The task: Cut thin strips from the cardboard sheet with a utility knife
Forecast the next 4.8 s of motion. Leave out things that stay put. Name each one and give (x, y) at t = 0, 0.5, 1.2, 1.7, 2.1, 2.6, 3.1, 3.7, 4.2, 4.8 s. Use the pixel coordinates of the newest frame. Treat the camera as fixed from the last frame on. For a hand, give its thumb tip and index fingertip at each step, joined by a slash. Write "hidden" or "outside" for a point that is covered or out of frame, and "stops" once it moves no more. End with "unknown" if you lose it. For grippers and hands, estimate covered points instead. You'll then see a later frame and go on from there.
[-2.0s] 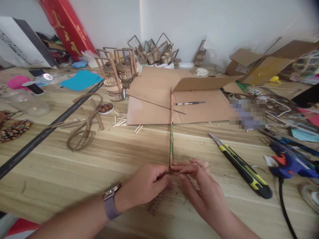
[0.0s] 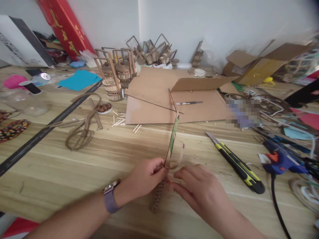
long narrow cardboard strip: (169, 152) (171, 153) (170, 155) (174, 155) (173, 156) (173, 156) (171, 157) (172, 159) stops
left hand: (168, 169)/(169, 175) (170, 175)/(165, 184) (174, 177)/(172, 180) (169, 177)/(170, 183) (170, 173)/(173, 177) (169, 173)/(170, 182) (172, 174)/(173, 179) (169, 175)/(168, 184) (173, 175)/(174, 179) (171, 173)/(171, 183)
right hand: (170, 183)/(174, 183) (176, 175)/(173, 178) (178, 177)/(176, 178) (178, 176)/(176, 177) (175, 176)/(172, 175) (178, 175)/(174, 176) stops

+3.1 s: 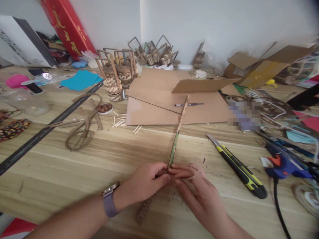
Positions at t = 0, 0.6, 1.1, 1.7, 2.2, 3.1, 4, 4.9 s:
left hand: (172, 176)/(172, 181) (169, 177)/(168, 186) (173, 177)/(174, 181) (171, 175)/(171, 185) (169, 177)/(171, 189) (170, 175)/(171, 185) (173, 175)/(171, 183) (170, 175)/(171, 188)

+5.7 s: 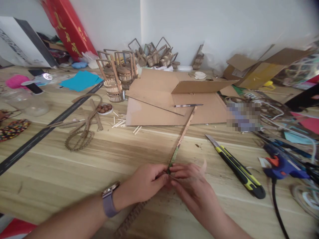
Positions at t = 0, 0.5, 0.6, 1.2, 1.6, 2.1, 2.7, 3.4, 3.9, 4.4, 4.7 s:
left hand: (170, 175)/(171, 184) (168, 176)/(170, 188) (168, 176)/(170, 189) (170, 178)/(172, 191) (172, 179)/(173, 187) (171, 176)/(171, 184) (171, 177)/(170, 191) (172, 175)/(172, 184) (171, 176)/(170, 189) (170, 177)/(169, 192) (171, 178)/(170, 188)
right hand: (174, 180)/(173, 180) (179, 177)/(174, 175) (180, 177)/(175, 175) (182, 175)/(176, 174) (183, 175)/(178, 174) (175, 179)/(171, 180) (179, 177)/(174, 178) (178, 179)/(174, 180) (178, 177)/(173, 176) (181, 175)/(176, 176) (179, 177)/(174, 177)

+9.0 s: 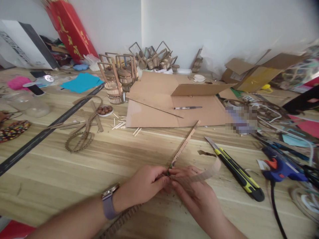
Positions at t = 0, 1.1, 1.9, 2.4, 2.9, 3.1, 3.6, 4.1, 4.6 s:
left hand: (171, 178)/(173, 185) (170, 178)/(172, 187) (170, 179)/(171, 191) (170, 180)/(171, 192) (170, 178)/(170, 187) (170, 179)/(171, 187) (170, 179)/(171, 191) (171, 179)/(171, 190) (171, 179)/(175, 182)
right hand: (175, 181)/(170, 181) (177, 182)/(171, 180) (180, 178)/(174, 176) (180, 179)/(175, 178) (175, 182)/(171, 180) (175, 180)/(171, 180) (180, 179)/(175, 177) (181, 178)/(175, 177) (176, 181)/(171, 179)

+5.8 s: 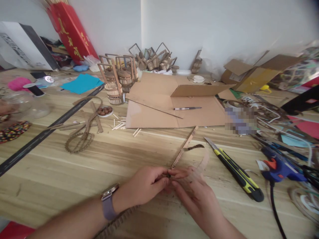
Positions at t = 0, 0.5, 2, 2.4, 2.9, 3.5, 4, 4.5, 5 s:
left hand: (170, 179)/(175, 182) (170, 180)/(175, 184) (168, 179)/(174, 186) (170, 180)/(173, 185) (169, 179)/(173, 186) (170, 179)/(173, 186) (169, 178)/(171, 186) (167, 178)/(171, 188) (169, 179)/(174, 184)

